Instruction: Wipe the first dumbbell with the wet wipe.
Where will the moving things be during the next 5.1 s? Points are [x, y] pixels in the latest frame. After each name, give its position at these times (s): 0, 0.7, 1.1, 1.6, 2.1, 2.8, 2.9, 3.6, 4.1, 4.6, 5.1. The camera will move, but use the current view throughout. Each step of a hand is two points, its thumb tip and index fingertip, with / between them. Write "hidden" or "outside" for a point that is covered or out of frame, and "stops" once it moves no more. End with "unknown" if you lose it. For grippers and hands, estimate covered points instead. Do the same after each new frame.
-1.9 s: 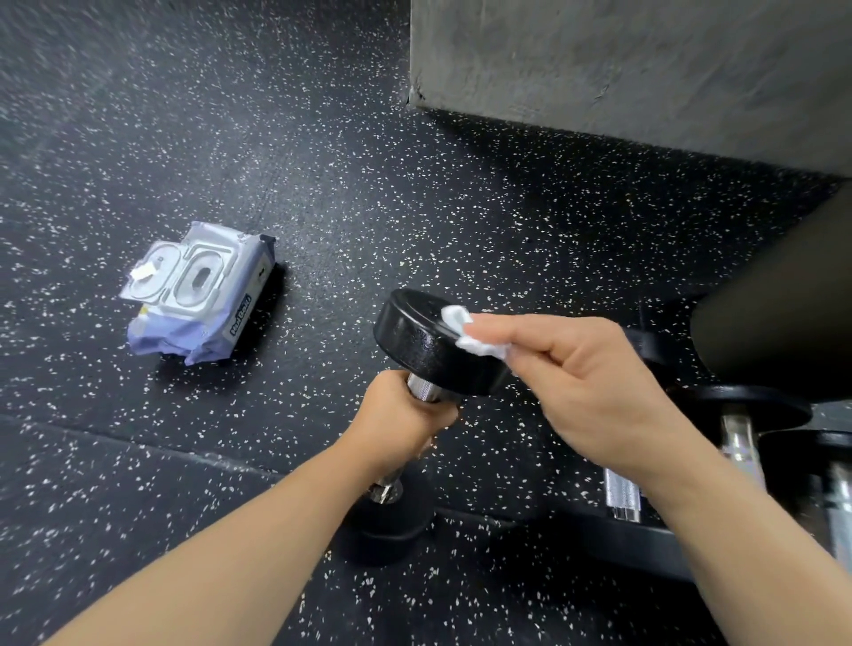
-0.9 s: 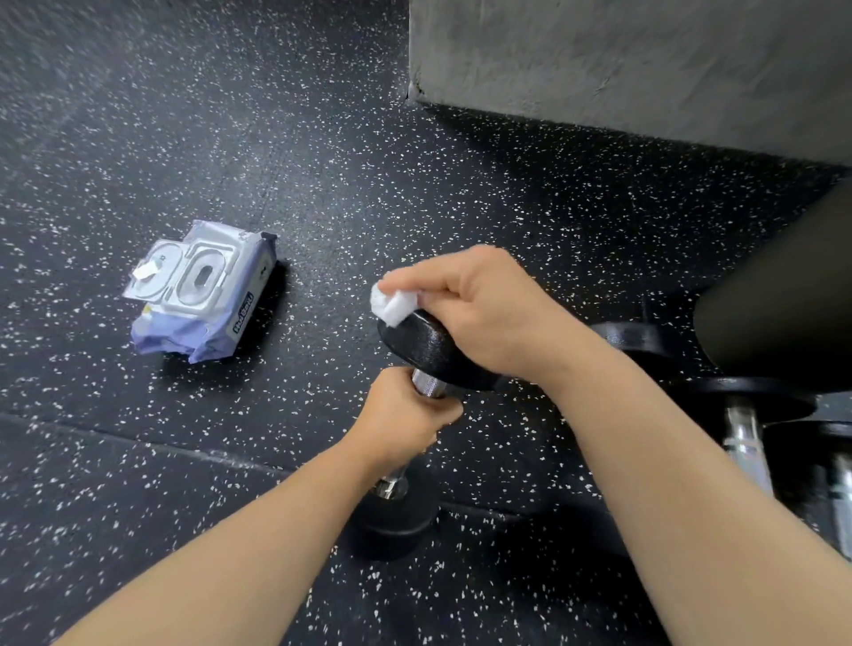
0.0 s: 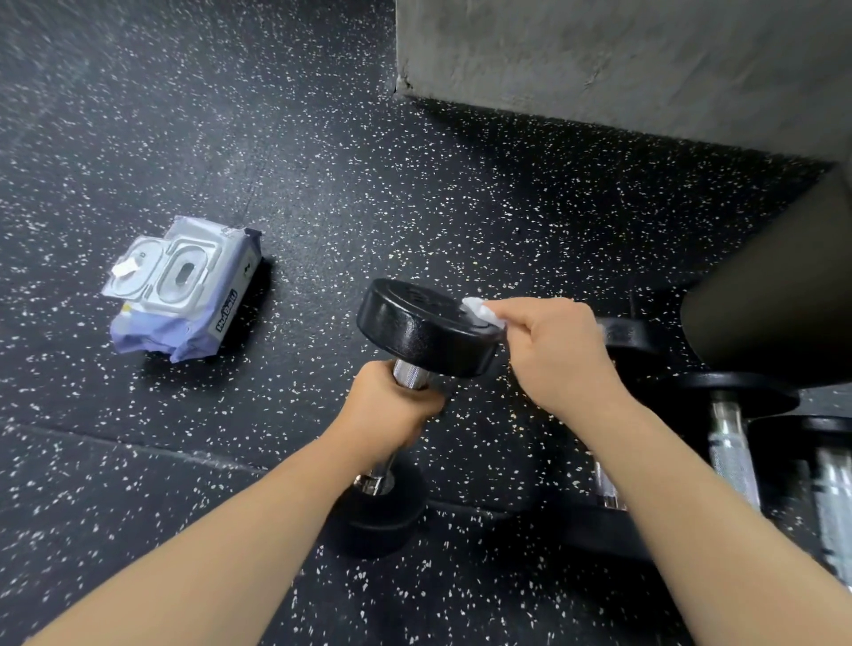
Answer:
black dumbbell with chrome handle: [397, 417] [386, 408] [363, 438] [356, 442] [350, 445] [394, 436] [395, 435] [412, 401] [406, 400] [410, 408] [407, 423]
white wet wipe: [482, 313] [453, 334] [452, 328] [491, 352] [528, 371] [510, 396] [493, 403] [476, 353] [470, 341] [471, 356] [463, 354]
left hand: [438, 402]/[408, 403] [419, 372]/[404, 385] [377, 389]/[368, 402] [398, 448]/[391, 439] [387, 468]/[393, 463] [439, 424]/[420, 417] [435, 423]/[419, 421] [445, 374]/[431, 385] [438, 372]/[420, 384] [444, 380]/[422, 379] [447, 413]/[428, 419]
right hand: [514, 323]/[468, 314] [447, 344]/[429, 326] [456, 340]/[444, 316] [500, 366]/[488, 340] [538, 386]/[526, 363] [527, 407]/[515, 393] [507, 407]/[499, 398] [474, 335]/[469, 317] [509, 308]/[450, 310] [512, 307]/[461, 308] [513, 294]/[438, 312]

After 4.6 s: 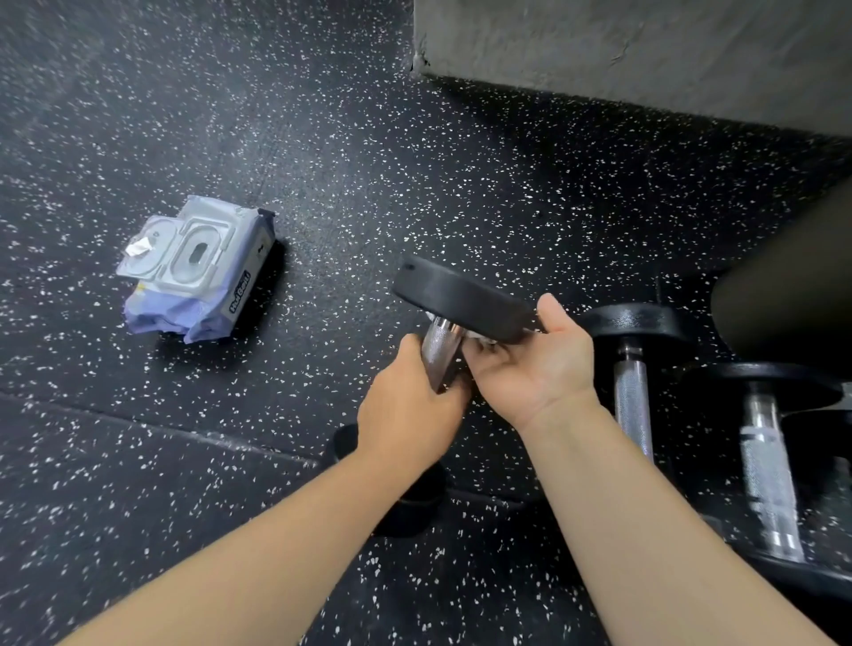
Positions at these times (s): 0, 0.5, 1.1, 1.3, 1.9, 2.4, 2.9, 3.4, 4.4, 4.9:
black dumbbell with chrome handle: [426, 393] [423, 408] [416, 417] [426, 410] [420, 411] [433, 411] [429, 403] [429, 406] [417, 399] [423, 400]
white wet wipe: [490, 341] [483, 338] [462, 346] [480, 345] [495, 338] [491, 350] [509, 337] [503, 339] [501, 341] [525, 347]
left hand: [462, 365]/[438, 364] [464, 399]/[444, 405] [450, 407]/[434, 413] [466, 410]/[433, 385] [461, 394]/[442, 405] [470, 400]/[446, 400] [468, 388]/[452, 399] [474, 399]/[450, 400] [448, 380]/[434, 395] [461, 389]/[439, 390]
right hand: [534, 289]/[481, 291] [537, 274]/[457, 294] [506, 283]/[447, 298] [533, 293]/[467, 308] [542, 275]/[465, 289] [540, 280]/[472, 296] [556, 258]/[485, 264] [555, 260]/[466, 281] [560, 262]/[456, 280] [558, 304]/[482, 304]

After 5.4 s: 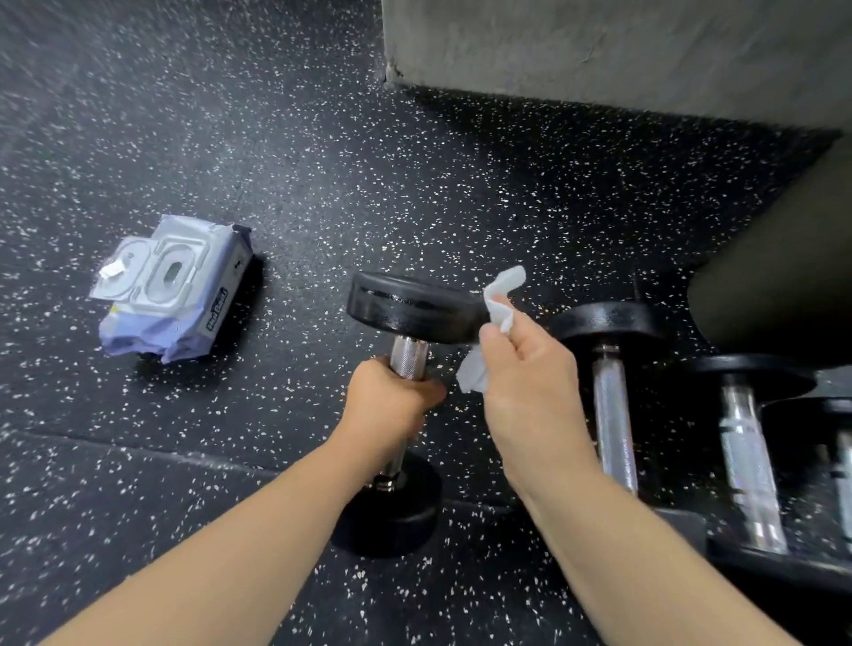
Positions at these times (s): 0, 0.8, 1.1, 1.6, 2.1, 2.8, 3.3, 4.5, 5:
black dumbbell with chrome handle: [399, 406] [398, 410] [403, 407] [403, 411] [417, 423] [430, 433] [432, 435] [403, 405] [409, 404]
white wet wipe: [494, 320] [483, 308] [492, 296] [487, 322] [521, 385] [486, 310] [499, 318] [501, 346] [459, 306]
left hand: [433, 386]/[419, 390] [455, 384]/[425, 402] [438, 389]/[420, 390] [439, 403]/[415, 400] [453, 421]/[431, 408] [471, 449]/[435, 443] [474, 451]/[443, 435] [439, 398]/[415, 396] [448, 386]/[431, 400]
right hand: [488, 329]/[455, 321] [450, 334]/[462, 291] [485, 326]/[492, 293] [484, 311]/[463, 302] [537, 331]/[501, 339] [493, 272]/[468, 315] [483, 307]/[495, 322] [504, 353]/[528, 390] [458, 318]/[444, 318]

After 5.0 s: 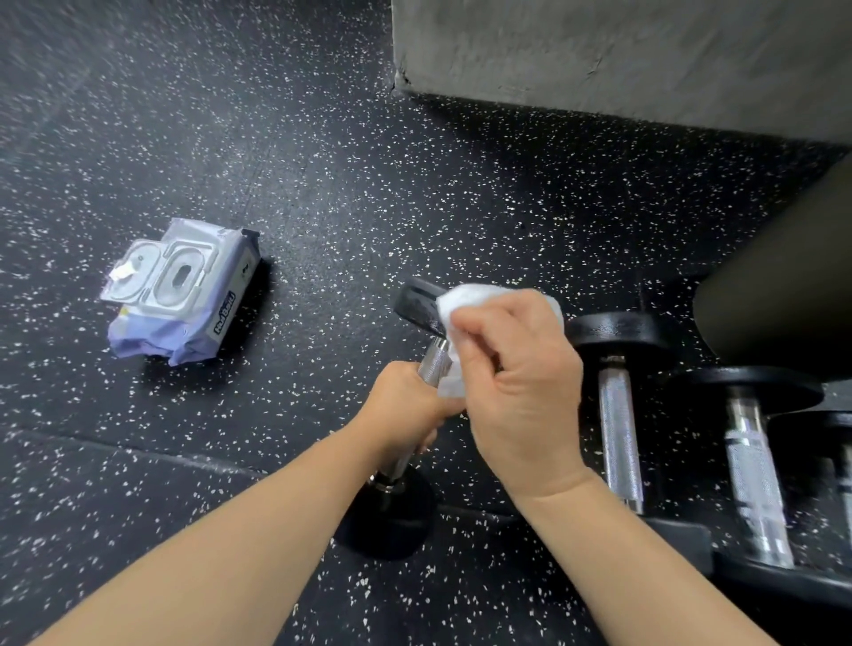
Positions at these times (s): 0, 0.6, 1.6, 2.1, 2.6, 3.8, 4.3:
black dumbbell with chrome handle: [415, 410] [423, 416] [425, 448] [403, 439] [388, 432] [381, 425] [388, 434]
white wet wipe: [469, 314] [450, 315] [415, 319] [493, 328] [483, 329] [463, 323] [442, 328]
left hand: [454, 393]/[437, 407] [459, 415]/[437, 405] [460, 447]/[423, 439] [442, 433]/[408, 424] [446, 407]/[421, 401] [440, 377]/[404, 400] [439, 412]/[409, 427]
right hand: [467, 327]/[453, 326] [478, 325]/[460, 319] [425, 313]/[432, 325] [487, 345]/[475, 351] [480, 342]/[466, 347] [486, 334]/[456, 341] [442, 339]/[426, 331]

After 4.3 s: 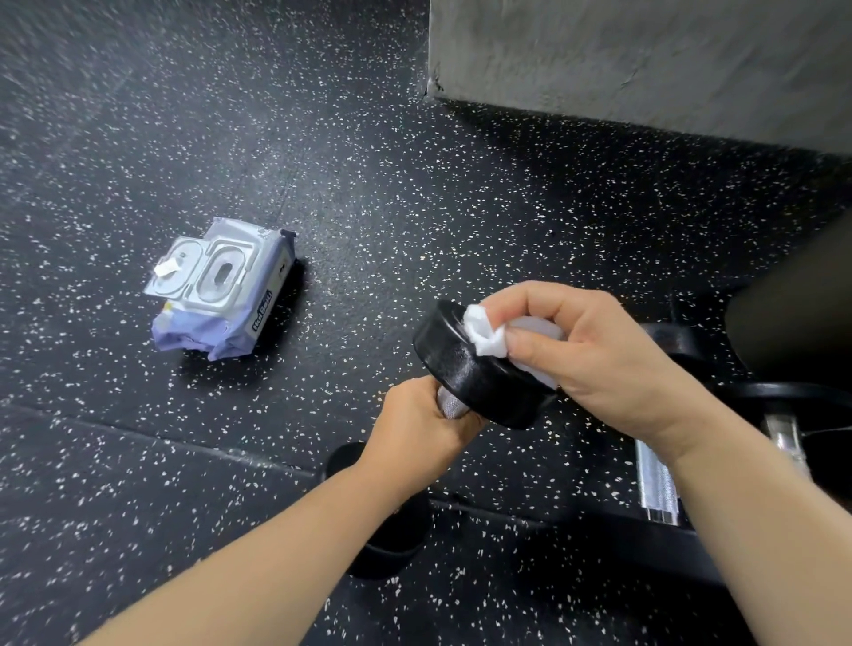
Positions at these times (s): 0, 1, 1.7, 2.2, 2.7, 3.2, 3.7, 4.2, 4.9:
black dumbbell with chrome handle: [430, 437] [414, 427] [402, 418] [402, 419] [418, 430] [422, 428] [412, 417] [400, 397] [372, 394]
white wet wipe: [493, 334] [454, 311] [522, 334] [476, 324] [442, 296] [519, 339] [511, 347] [480, 347] [400, 389]
left hand: [480, 417]/[451, 430] [473, 389]/[443, 407] [458, 377]/[426, 396] [451, 378]/[425, 401] [469, 395]/[434, 410] [472, 395]/[444, 418] [454, 373]/[434, 392] [450, 361]/[422, 374] [384, 389]/[371, 390]
right hand: [492, 345]/[477, 337] [452, 310]/[431, 299] [528, 324]/[509, 305] [488, 323]/[457, 317] [439, 293]/[419, 284] [535, 345]/[498, 330] [528, 350]/[509, 362] [481, 330]/[475, 344] [406, 389]/[390, 374]

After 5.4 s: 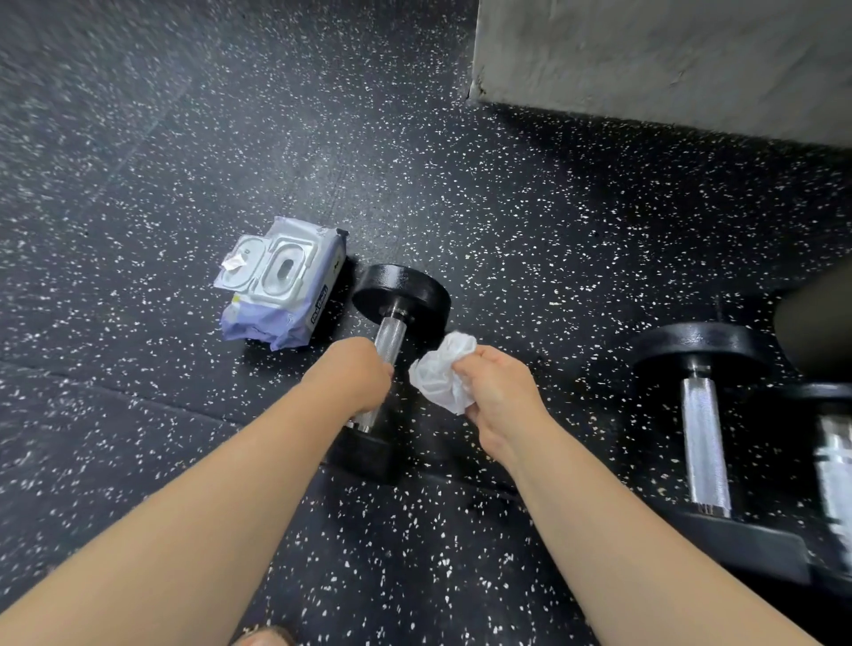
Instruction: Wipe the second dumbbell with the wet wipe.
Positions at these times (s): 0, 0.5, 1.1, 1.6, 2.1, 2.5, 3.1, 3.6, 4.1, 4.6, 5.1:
black dumbbell with chrome handle: [704, 441] [704, 441] [704, 441] [698, 440] [677, 437] [670, 433] [660, 430] [643, 427] [629, 424] [616, 422] [609, 421]
white wet wipe: [443, 373] [629, 379] [775, 422] [717, 464] [676, 395] [692, 498] [681, 493] [657, 439] [649, 381] [647, 441] [620, 379]
left hand: [381, 364]/[367, 375] [442, 340]/[422, 322] [752, 535]/[731, 447] [717, 565]/[699, 502] [662, 559]/[664, 505] [648, 557]/[651, 502] [664, 555]/[674, 509] [623, 546]/[646, 505] [624, 552]/[620, 498] [625, 550]/[627, 492] [620, 545]/[625, 496]
right hand: [453, 373]/[442, 359] [638, 373]/[628, 357] [764, 409]/[771, 427] [720, 462]/[708, 454] [695, 385]/[664, 379] [713, 497]/[682, 494] [695, 494]/[688, 502] [651, 448]/[657, 450] [642, 381]/[642, 374] [645, 450]/[641, 442] [619, 365]/[624, 368]

